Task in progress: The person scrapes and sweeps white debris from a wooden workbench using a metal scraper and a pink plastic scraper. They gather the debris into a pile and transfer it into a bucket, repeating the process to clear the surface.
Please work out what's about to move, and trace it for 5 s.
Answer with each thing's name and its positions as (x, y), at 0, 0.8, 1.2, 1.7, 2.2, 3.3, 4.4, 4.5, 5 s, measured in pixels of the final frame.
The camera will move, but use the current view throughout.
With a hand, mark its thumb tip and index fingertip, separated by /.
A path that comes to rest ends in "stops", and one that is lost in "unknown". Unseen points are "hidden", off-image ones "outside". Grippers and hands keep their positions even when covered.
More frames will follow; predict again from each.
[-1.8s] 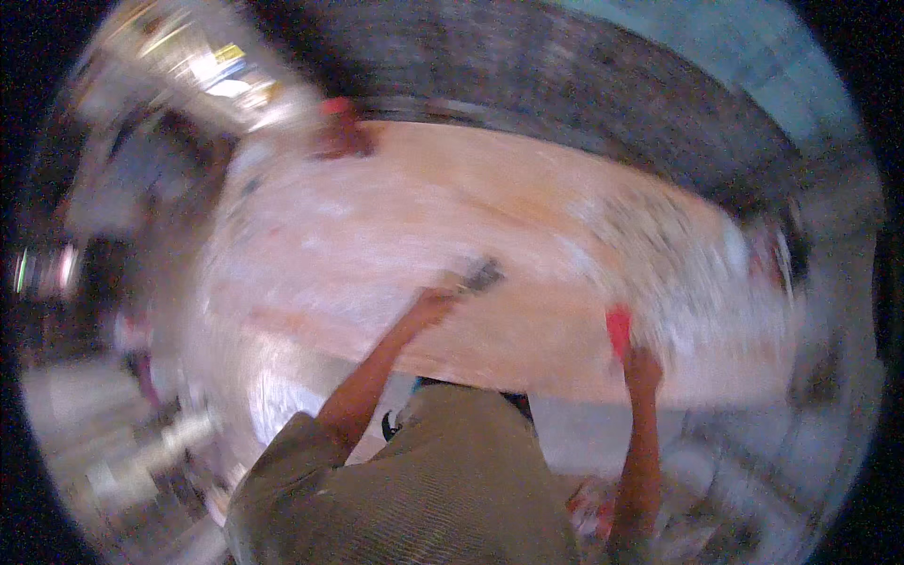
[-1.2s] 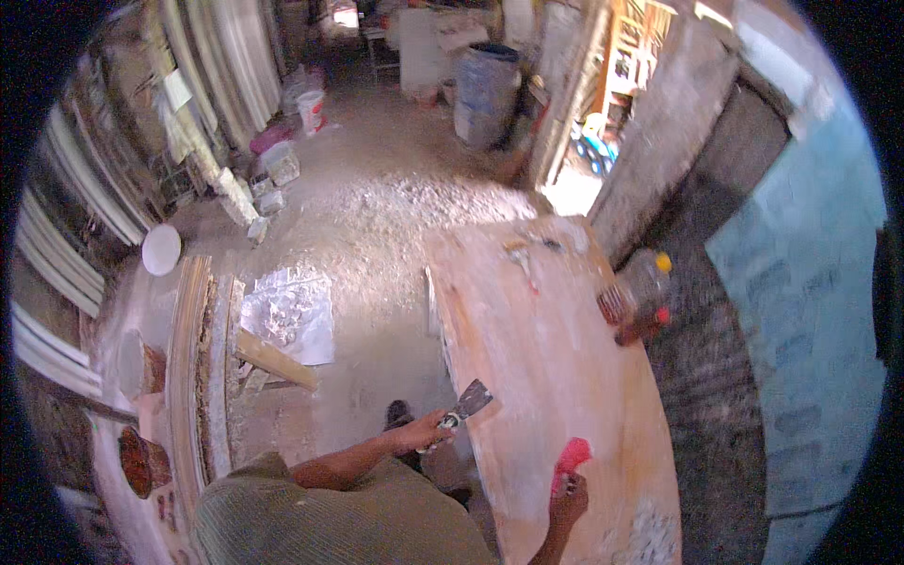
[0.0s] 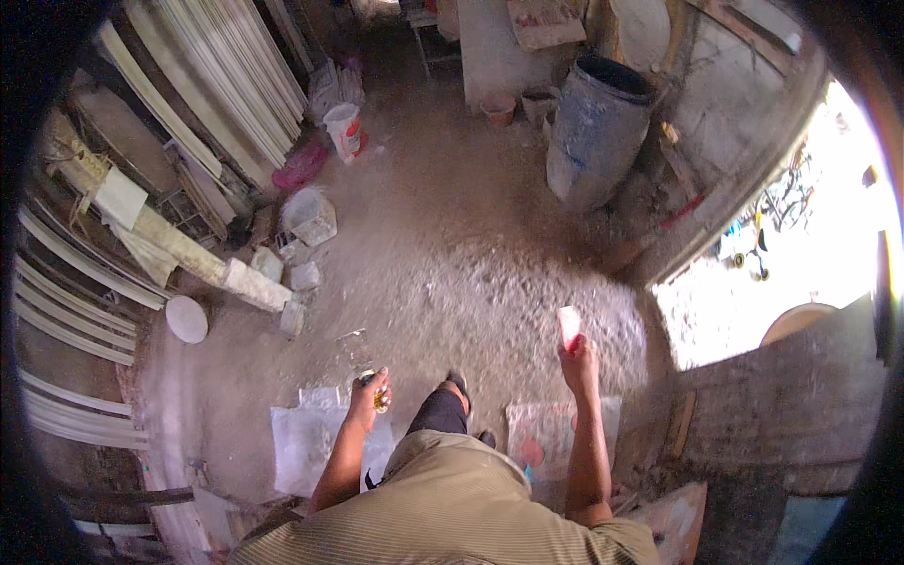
metal scraper with yellow-black handle: (367, 373) (465, 115) (440, 87) (424, 121) (425, 125) (366, 70) (335, 59) (341, 57) (343, 54)
pink plastic scraper: (569, 328) (545, 151) (537, 116) (504, 119) (501, 118) (416, 69) hidden hidden (381, 44)
orange plastic bucket: (497, 110) (497, 110) (497, 110) (497, 110) (498, 108) (395, 73) (410, 47) (400, 47) (360, 46)
left hand: (386, 373)/(379, 387) (469, 121)/(471, 126) (449, 90)/(448, 96) (430, 120)/(431, 122) (434, 124)/(435, 126) (371, 65)/(369, 74) (343, 58)/(344, 62) (348, 55)/(349, 60) (352, 52)/(352, 56)
right hand: (563, 348)/(574, 341) (593, 231)/(595, 236) (540, 123)/(541, 122) (501, 112)/(500, 116) (500, 112)/(500, 115) (409, 64)/(410, 66) (410, 41)/(411, 43) (399, 40)/(401, 42) (376, 39)/(376, 41)

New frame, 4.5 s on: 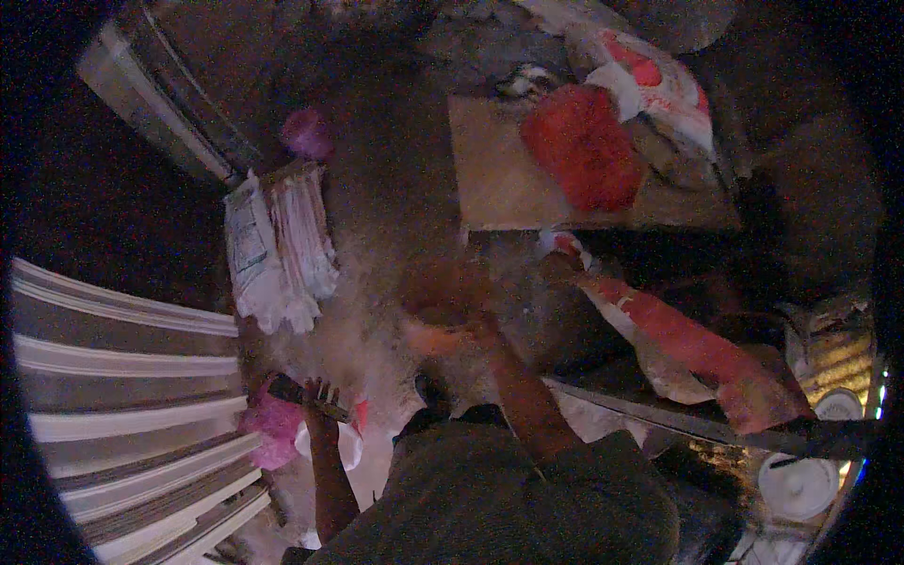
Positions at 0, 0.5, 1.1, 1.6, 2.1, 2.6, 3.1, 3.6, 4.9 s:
metal scraper with yellow-black handle: (290, 390) (293, 392) (324, 420) (369, 539) outside outside outside outside outside
pink plastic scraper: hidden (393, 329) (498, 109) hidden outside outside outside outside hidden
orange plastic bucket: (442, 308) (323, 312) (299, 345) (309, 473) outside outside outside outside outside
white sack with red print: (654, 83) (654, 83) (662, 89) outside (169, 478) outside outside outside outside
left hand: (307, 390)/(309, 379) (316, 379)/(316, 369) (311, 404)/(320, 400) (356, 517)/(353, 501) outside outside outside outside outside
right hand: (443, 293)/(444, 289) (370, 292)/(369, 286) (592, 111)/(599, 96) (501, 233)/(500, 207) (216, 547)/(177, 544) outside outside outside outside

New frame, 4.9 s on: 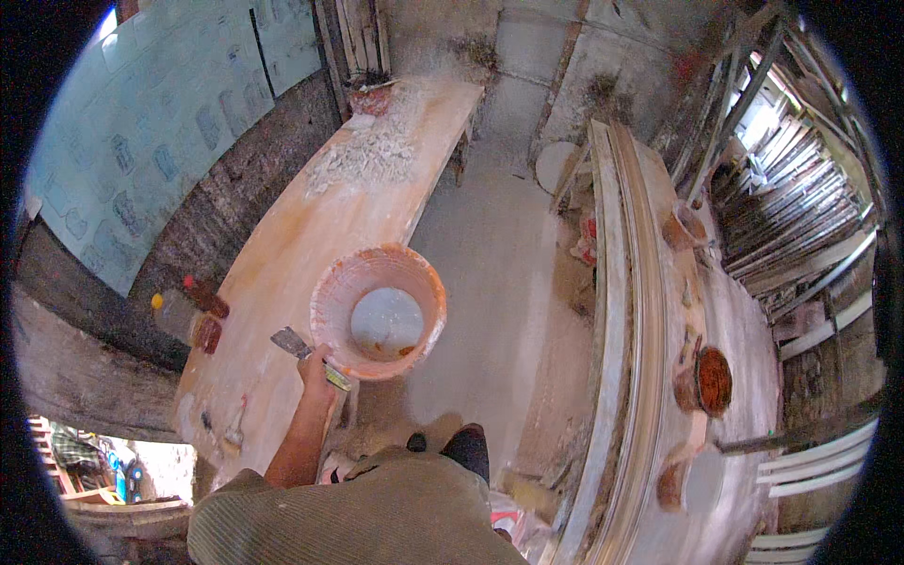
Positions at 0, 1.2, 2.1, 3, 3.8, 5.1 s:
metal scraper with yellow-black handle: (294, 343) (323, 285) (426, 115) (451, 95) (423, 92) (451, 97)
pink plastic scraper: hidden (472, 163) (418, 110) (419, 92) (401, 86) hidden
orange plastic bucket: (379, 312) (335, 237) (364, 170) stops
white sack with red print: (517, 528) hidden (505, 434) stops
pile of white plaster debris: (364, 155) (364, 155) (387, 140) (402, 119) (400, 131) (409, 115)
left hand: (325, 350)/(323, 350) (325, 266)/(325, 276) (435, 114)/(436, 116) (457, 94)/(458, 99) (430, 94)/(435, 96) (457, 94)/(460, 99)
right hand: (502, 480)/(507, 475) (474, 163)/(475, 158) (428, 108)/(424, 109) (428, 88)/(424, 91) (407, 84)/(404, 84) (414, 94)/(412, 96)

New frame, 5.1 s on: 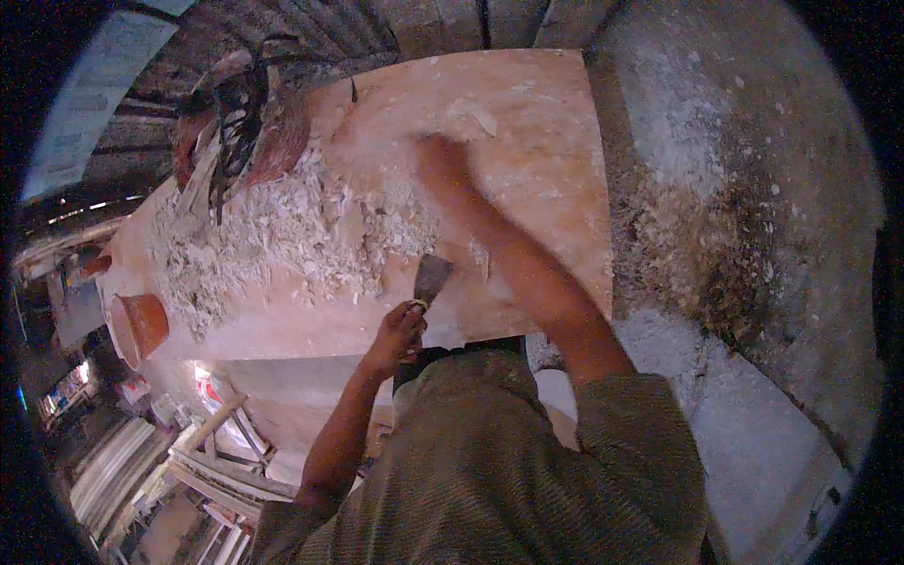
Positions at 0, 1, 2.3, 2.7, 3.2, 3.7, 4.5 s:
metal scraper with yellow-black handle: (429, 281) (425, 300) (363, 349) (371, 309) (386, 255) (420, 275) (426, 232)
pink plastic scraper: hidden hidden (402, 184) (461, 195) (535, 213) (398, 170) (471, 106)
pile of white plaster debris: (282, 240) (276, 237) (240, 249) (231, 259) (230, 258) (243, 264) (233, 263)
left hand: (420, 310)/(426, 313) (413, 330)/(421, 331) (355, 373)/(362, 375) (379, 322)/(387, 327) (399, 275)/(403, 277) (426, 302)/(430, 297) (435, 244)/(439, 247)
right hand: (422, 157)/(417, 152) (501, 146)/(503, 148) (405, 197)/(411, 189) (314, 239)/(310, 229) (531, 210)/(535, 196) (398, 183)/(404, 177) (479, 126)/(483, 116)

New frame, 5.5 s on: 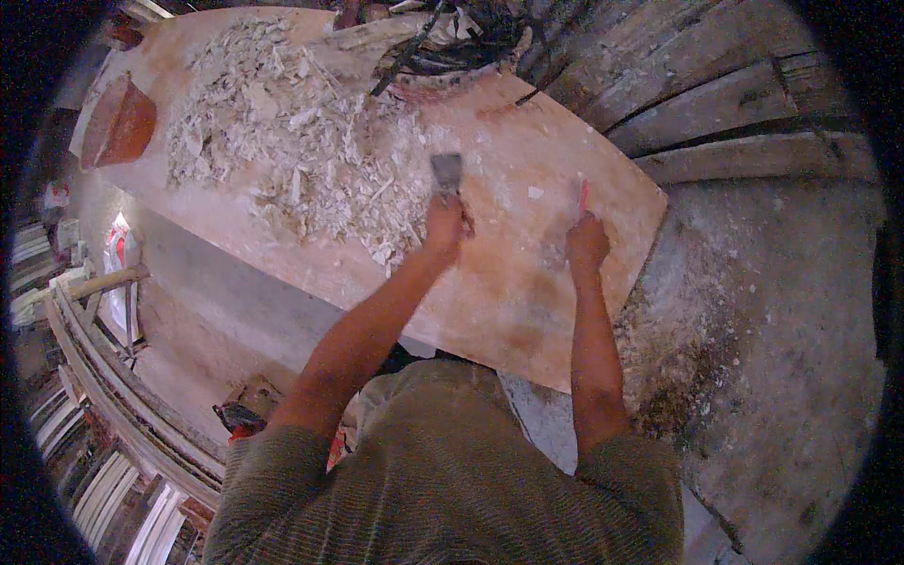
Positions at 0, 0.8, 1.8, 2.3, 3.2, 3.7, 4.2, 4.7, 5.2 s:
metal scraper with yellow-black handle: (448, 175) (442, 158) (266, 253) (419, 236) (400, 153) (303, 277) (267, 263) (265, 234) (375, 248)
pink plastic scraper: (583, 202) (525, 148) (486, 179) (510, 263) (496, 163) (425, 181) (343, 145) (454, 167) (480, 186)
pile of white plaster debris: (290, 138) (288, 132) (279, 128) (268, 126) (271, 127) (255, 141) (243, 115) (248, 114) (240, 117)
left hand: (458, 199)/(459, 203) (445, 174)/(449, 180) (252, 282)/(262, 282) (410, 250)/(406, 252) (398, 172)/(400, 176) (286, 309)/(291, 311) (251, 287)/(258, 288) (258, 254)/(261, 257) (378, 273)/(380, 266)
right hand: (576, 227)/(580, 221) (518, 149)/(526, 147) (476, 197)/(482, 191) (496, 269)/(512, 264) (491, 182)/(491, 184) (415, 211)/(416, 183) (321, 165)/(325, 165) (438, 173)/(449, 172) (469, 188)/(483, 173)

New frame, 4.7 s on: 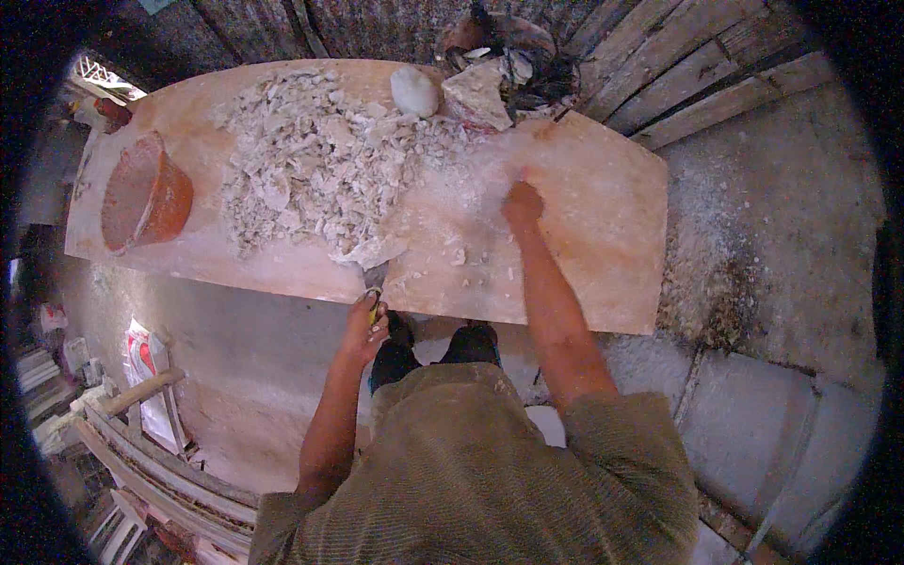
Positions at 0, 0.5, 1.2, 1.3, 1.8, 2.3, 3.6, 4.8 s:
metal scraper with yellow-black handle: (374, 277) (475, 263) (504, 253) (489, 215) (480, 188) (471, 173) (326, 335) (430, 296)
pink plastic scraper: (513, 181) (541, 189) (459, 165) (461, 148) (603, 227) (604, 210) (338, 201) (414, 178)
pile of white plaster debris: (322, 167) (314, 171) (350, 156) (353, 161) (375, 183) (375, 183) (279, 198) (338, 185)
left hand: (373, 298)/(376, 300) (488, 281)/(481, 277) (512, 273)/(512, 275) (496, 229)/(499, 233) (498, 196)/(499, 198) (491, 178)/(498, 180) (345, 358)/(350, 356) (438, 324)/(433, 315)
right hand: (502, 189)/(508, 186) (536, 192)/(537, 179) (470, 176)/(468, 163) (473, 163)/(476, 153) (600, 227)/(600, 218) (602, 216)/(603, 207) (362, 193)/(357, 183) (430, 185)/(427, 170)

